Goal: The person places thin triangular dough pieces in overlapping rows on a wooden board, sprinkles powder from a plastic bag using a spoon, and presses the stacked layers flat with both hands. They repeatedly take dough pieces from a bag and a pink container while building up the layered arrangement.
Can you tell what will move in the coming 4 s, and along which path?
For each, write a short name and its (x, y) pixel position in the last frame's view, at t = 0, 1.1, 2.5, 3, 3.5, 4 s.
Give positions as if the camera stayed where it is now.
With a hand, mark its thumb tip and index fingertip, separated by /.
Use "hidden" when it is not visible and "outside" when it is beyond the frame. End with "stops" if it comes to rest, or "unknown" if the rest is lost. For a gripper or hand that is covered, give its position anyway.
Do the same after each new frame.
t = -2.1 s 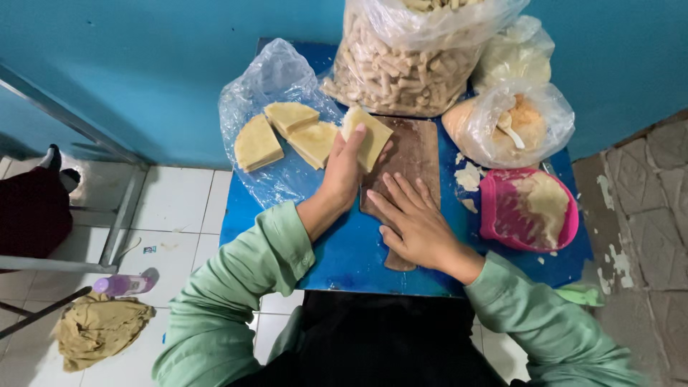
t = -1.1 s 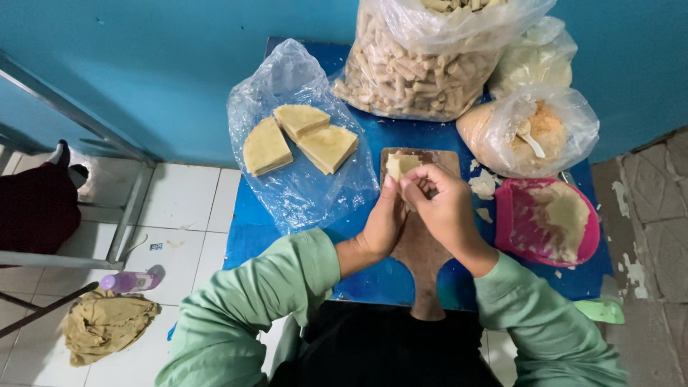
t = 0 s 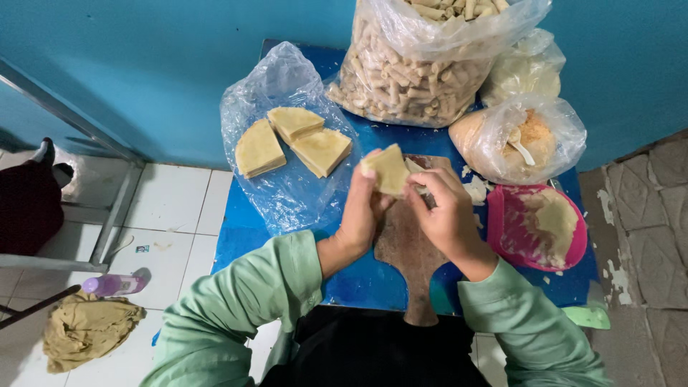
stack of triangular dough sheets: (386, 171) (370, 167) (371, 161) (397, 171) (400, 171) (366, 165)
thin triangular dough sheet: hidden (434, 153) (408, 187) (410, 188) stops
left hand: (367, 171)/(378, 152) (364, 172)/(361, 150) (368, 169)/(366, 141) (371, 170)/(393, 155) (400, 190)/(400, 157) (359, 173)/(364, 159)
right hand: (406, 189)/(412, 179) (447, 164)/(447, 161) (415, 196)/(415, 186) (400, 195)/(406, 184) (410, 190)/(408, 185) (459, 167)/(458, 167)

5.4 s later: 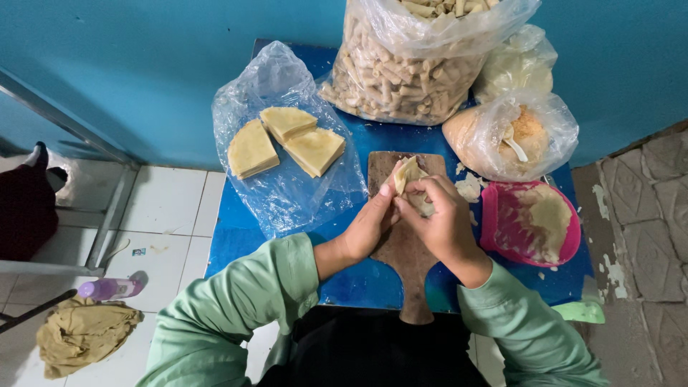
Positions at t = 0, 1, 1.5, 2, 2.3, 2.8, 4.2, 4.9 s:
stack of triangular dough sheets: (404, 175) (374, 170) (388, 174) (402, 177) (392, 181) (374, 172) (375, 211) (358, 202)
thin triangular dough sheet: hidden hidden hidden hidden (426, 179) (406, 203) (405, 186) hidden
left hand: (391, 187)/(405, 164) (364, 172)/(376, 159) (374, 178)/(386, 168) (398, 192)/(408, 171) (381, 183)/(395, 178) (365, 176)/(375, 168) (367, 206)/(385, 206) (338, 210)/(356, 196)
right hand: (402, 197)/(410, 189) (413, 207)/(415, 203) (398, 221)/(407, 207) (411, 194)/(410, 186) (441, 182)/(433, 180) (408, 231)/(405, 220) (418, 204)/(413, 200) (411, 226)/(412, 219)

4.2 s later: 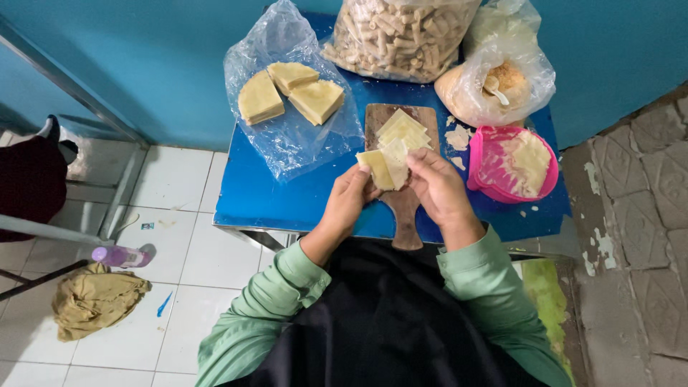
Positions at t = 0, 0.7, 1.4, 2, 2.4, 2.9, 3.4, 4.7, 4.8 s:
stack of triangular dough sheets: (375, 169) (358, 158) (358, 159) (358, 160) (359, 159) (359, 159) (362, 159) (380, 168) (372, 177)
left hand: (367, 163)/(385, 165) (340, 164)/(357, 152) (340, 164)/(360, 153) (339, 164)/(359, 153) (338, 165)/(358, 153) (338, 164)/(358, 154) (342, 165)/(362, 154) (371, 179)/(383, 162) (362, 169)/(382, 166)
right hand: (416, 159)/(411, 156) (409, 175)/(409, 168) (429, 161)/(435, 160) (429, 153)/(432, 150) (415, 146)/(420, 149) (415, 144)/(420, 146) (415, 138)/(416, 131) (386, 177)/(383, 174) (403, 167)/(396, 164)

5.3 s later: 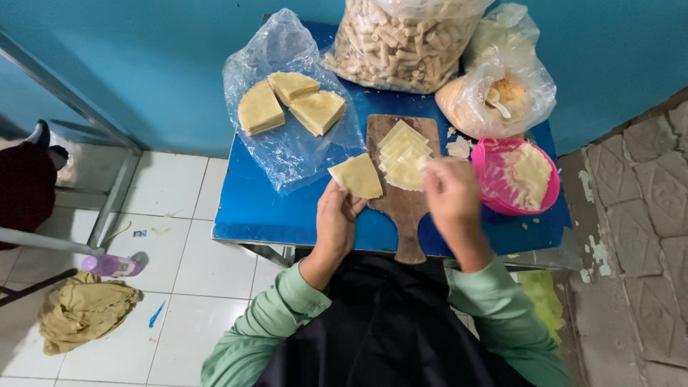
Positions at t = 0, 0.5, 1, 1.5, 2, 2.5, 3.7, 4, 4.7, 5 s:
stack of triangular dough sheets: (357, 176) (360, 179) (382, 197) (380, 193) (358, 188) (360, 190) (401, 201) stops
left hand: (343, 189)/(352, 163) (344, 187)/(358, 171) (378, 202)/(379, 190) (357, 190)/(362, 192) (341, 180)/(348, 182) (350, 183)/(354, 185) (394, 197)/(390, 175) (331, 162)/(340, 155) (310, 121)/(310, 122) (309, 111)/(311, 112)
right hand: (429, 172)/(430, 165) (405, 194)/(399, 183) (374, 214)/(390, 190) (425, 188)/(431, 181) (403, 194)/(405, 181) (400, 210)/(401, 199) (409, 192)/(423, 157) (414, 189)/(426, 161) (407, 188)/(416, 165) (407, 189)/(416, 165)

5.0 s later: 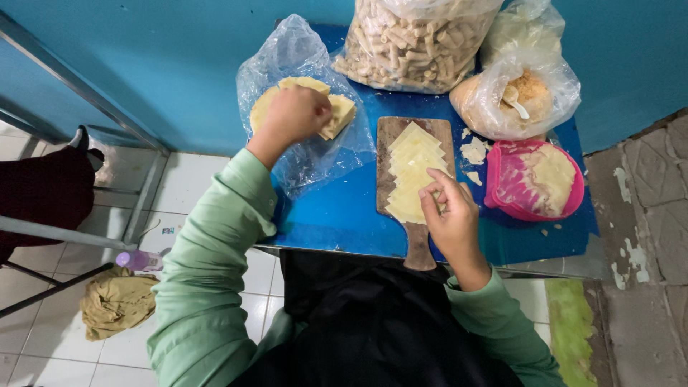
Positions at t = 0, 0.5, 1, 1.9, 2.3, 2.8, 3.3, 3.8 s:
small stack of triangular dough sheets: (320, 111) (312, 70) (413, 202) (357, 210) (352, 232) (381, 251) (388, 252) (376, 237)
left hand: (324, 115)/(326, 116) (304, 60)/(311, 59) (403, 203)/(411, 201) (353, 206)/(351, 206) (359, 218)/(355, 218) (400, 230)/(385, 216) (401, 215)/(389, 216) (390, 202)/(379, 205)
right hand: (421, 192)/(430, 169) (431, 188)/(438, 169) (414, 220)/(428, 204) (429, 207)/(430, 202) (437, 210)/(444, 208) (438, 203)/(443, 205) (436, 206)/(442, 205) (427, 212)/(433, 211)

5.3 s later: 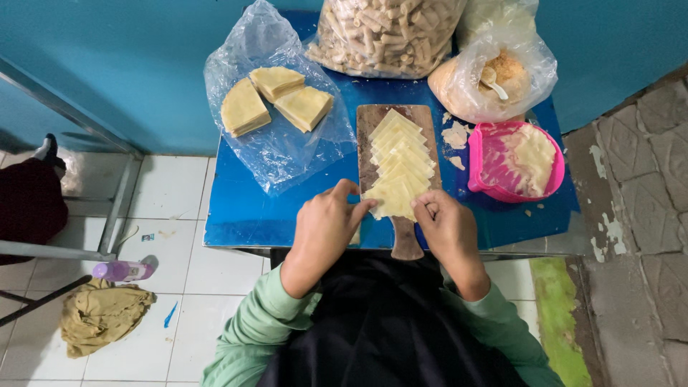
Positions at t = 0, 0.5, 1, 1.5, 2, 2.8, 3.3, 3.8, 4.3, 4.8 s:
thin triangular dough sheet: (392, 199) (395, 198) (399, 212) (403, 216) stops
left hand: (375, 203)/(353, 196) (367, 206)/(360, 199) (389, 207)/(383, 189) (383, 205)/(366, 181) (379, 202)/(366, 184) (375, 195)/(376, 185) (384, 201)/(377, 162) (381, 199)/(366, 155) (373, 205)/(375, 170) (378, 211)/(374, 171)
right hand: (413, 202)/(419, 204) (423, 187)/(426, 185) (408, 206)/(419, 177) (490, 211)/(501, 170) (515, 172)/(519, 157) (500, 198)/(494, 175) (438, 204)/(409, 184) (448, 193)/(443, 169) (432, 213)/(393, 200) (426, 201)/(387, 189)

